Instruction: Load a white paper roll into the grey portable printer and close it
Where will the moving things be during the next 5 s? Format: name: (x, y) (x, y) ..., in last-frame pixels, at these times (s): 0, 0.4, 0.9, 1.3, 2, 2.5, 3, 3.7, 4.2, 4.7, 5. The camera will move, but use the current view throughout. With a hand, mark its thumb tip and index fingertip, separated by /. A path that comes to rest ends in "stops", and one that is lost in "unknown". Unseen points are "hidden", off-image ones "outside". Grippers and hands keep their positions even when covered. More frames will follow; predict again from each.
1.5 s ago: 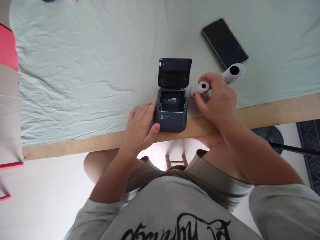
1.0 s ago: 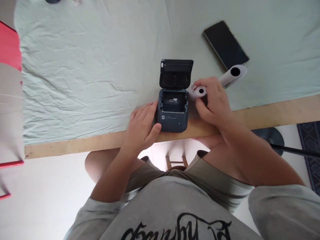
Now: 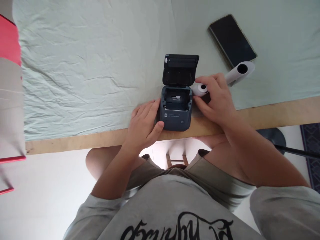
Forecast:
white paper roll with narrow core: (199, 89) (201, 89) (203, 94) (205, 93) (207, 77) (178, 90) (177, 96) (173, 104) (176, 104) (176, 104) hidden
left hand: (164, 122)/(161, 100) (164, 122)/(162, 99) (164, 122)/(161, 100) (164, 122)/(161, 100) (165, 121)/(162, 99) (165, 123)/(161, 101) (165, 123)/(161, 100) (165, 116)/(162, 100) (168, 115)/(162, 96) stops
right hand: (196, 98)/(193, 82) (197, 99)/(193, 80) (194, 101)/(194, 84) (194, 99)/(198, 90) (199, 89)/(200, 78) (177, 95)/(177, 93) (178, 98)/(180, 100) (174, 113)/(178, 121) (188, 103)/(189, 108) (203, 83)/(206, 55) (212, 73)/(205, 68)

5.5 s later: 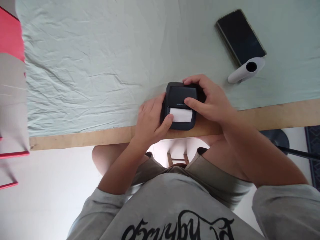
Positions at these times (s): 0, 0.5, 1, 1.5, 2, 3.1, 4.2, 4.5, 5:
white paper roll with narrow core: hidden hidden hidden hidden hidden hidden (181, 99) (182, 94) (229, 80)
left hand: (174, 113)/(168, 95) (174, 114)/(167, 95) (176, 116)/(169, 95) (179, 132)/(165, 96) (180, 133)/(165, 97) (171, 116)/(167, 98) (169, 113)/(166, 98) (163, 115)/(166, 98) (165, 117)/(166, 98)
right hand: (183, 101)/(182, 87) (183, 104)/(179, 87) (185, 99)/(179, 86) (193, 97)/(188, 84) (187, 119)/(190, 83) (189, 111)/(189, 83) (180, 103)/(178, 97) (183, 103)/(180, 91) (210, 88)/(216, 85)

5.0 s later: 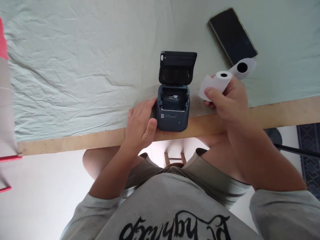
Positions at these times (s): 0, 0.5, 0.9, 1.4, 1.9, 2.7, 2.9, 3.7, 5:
white paper roll with narrow core: (218, 83) (204, 86) stops
white paper roll with wide core: (241, 69) (241, 69) (241, 69) (237, 73) (249, 72) (177, 92) (174, 94) (170, 104) hidden
left hand: (155, 121)/(158, 100) (157, 121)/(159, 100) (157, 120)/(159, 99) (157, 120)/(159, 100) (158, 120)/(159, 99) (160, 121)/(159, 100) (159, 121)/(158, 100) (161, 115)/(160, 101) (167, 119)/(159, 101)
right hand: (201, 90)/(207, 87) (192, 91)/(198, 84) (199, 92)/(204, 74) (226, 83)/(236, 64) (227, 88)/(243, 63) (178, 96)/(175, 93) (177, 98)/(172, 98) (176, 111)/(177, 117) (188, 96)/(202, 120)

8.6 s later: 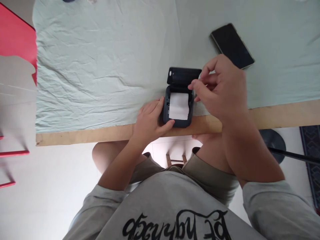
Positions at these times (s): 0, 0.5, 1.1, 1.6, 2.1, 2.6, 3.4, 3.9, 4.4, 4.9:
white paper roll with narrow core: (207, 88) (207, 88) (207, 88) (207, 88) (207, 88) (207, 88) (203, 90) (185, 89) (181, 96) (179, 102)
white paper roll with wide core: (179, 101) (179, 101) (270, 53) (244, 80) (229, 78) stops
left hand: (170, 120)/(165, 98) (171, 120)/(165, 98) (171, 120)/(165, 98) (172, 119)/(165, 98) (171, 120)/(165, 97) (171, 119)/(165, 97) (171, 119)/(165, 97) (171, 119)/(167, 97) (172, 116)/(167, 98) (174, 106)/(170, 88)
right hand: (190, 83)/(195, 84) (184, 99)/(178, 95) (247, 68)/(251, 54) (226, 81)/(236, 83) (219, 86)/(227, 74) (202, 97)/(204, 79) (200, 96)/(197, 79) (185, 95)/(185, 88) (184, 97)/(183, 99) (180, 112)/(184, 115)

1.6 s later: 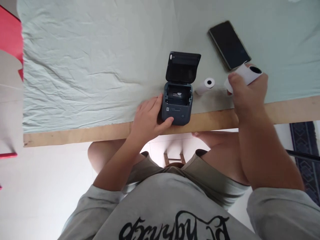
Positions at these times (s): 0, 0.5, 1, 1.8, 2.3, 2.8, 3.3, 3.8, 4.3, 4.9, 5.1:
white paper roll with narrow core: (206, 85) (206, 85) (206, 85) (201, 87) (184, 85) (180, 93) (177, 99) (177, 100) hidden hidden hidden
white paper roll with wide core: (242, 77) (227, 75) (230, 75) stops
left hand: (170, 117)/(163, 95) (169, 117)/(164, 94) (169, 117)/(163, 94) (170, 117)/(163, 95) (170, 117)/(165, 94) (170, 113)/(165, 95) (173, 103)/(168, 85) (173, 106)/(165, 82) (171, 101)/(168, 84) (170, 98)/(166, 85) (171, 102)/(166, 85)
right hand: (224, 78)/(234, 80) (217, 83)/(225, 71) (200, 94)/(203, 76) (198, 93)/(195, 75) (184, 91)/(183, 84) (182, 94)/(181, 96) (179, 109)/(182, 112) (197, 84)/(203, 61) (179, 96)/(178, 84) (176, 99)/(175, 83) (177, 99)/(175, 84)

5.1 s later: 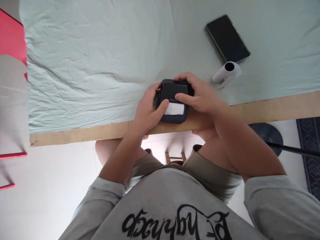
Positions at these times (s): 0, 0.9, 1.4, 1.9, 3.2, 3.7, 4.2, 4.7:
white paper roll with narrow core: hidden hidden hidden hidden (176, 97) (188, 79) (209, 82) (199, 80)
left hand: (168, 100)/(163, 83) (175, 127)/(162, 92) (175, 125)/(164, 94) (170, 116)/(162, 93) (165, 111)/(161, 93) (160, 110)/(161, 92) stops
right hand: (174, 97)/(171, 82) (179, 92)/(180, 82) (178, 93)/(180, 79) (180, 104)/(180, 83) (175, 96)/(175, 91) (189, 85)/(186, 76) (192, 85)/(204, 89) (194, 89)/(195, 73)

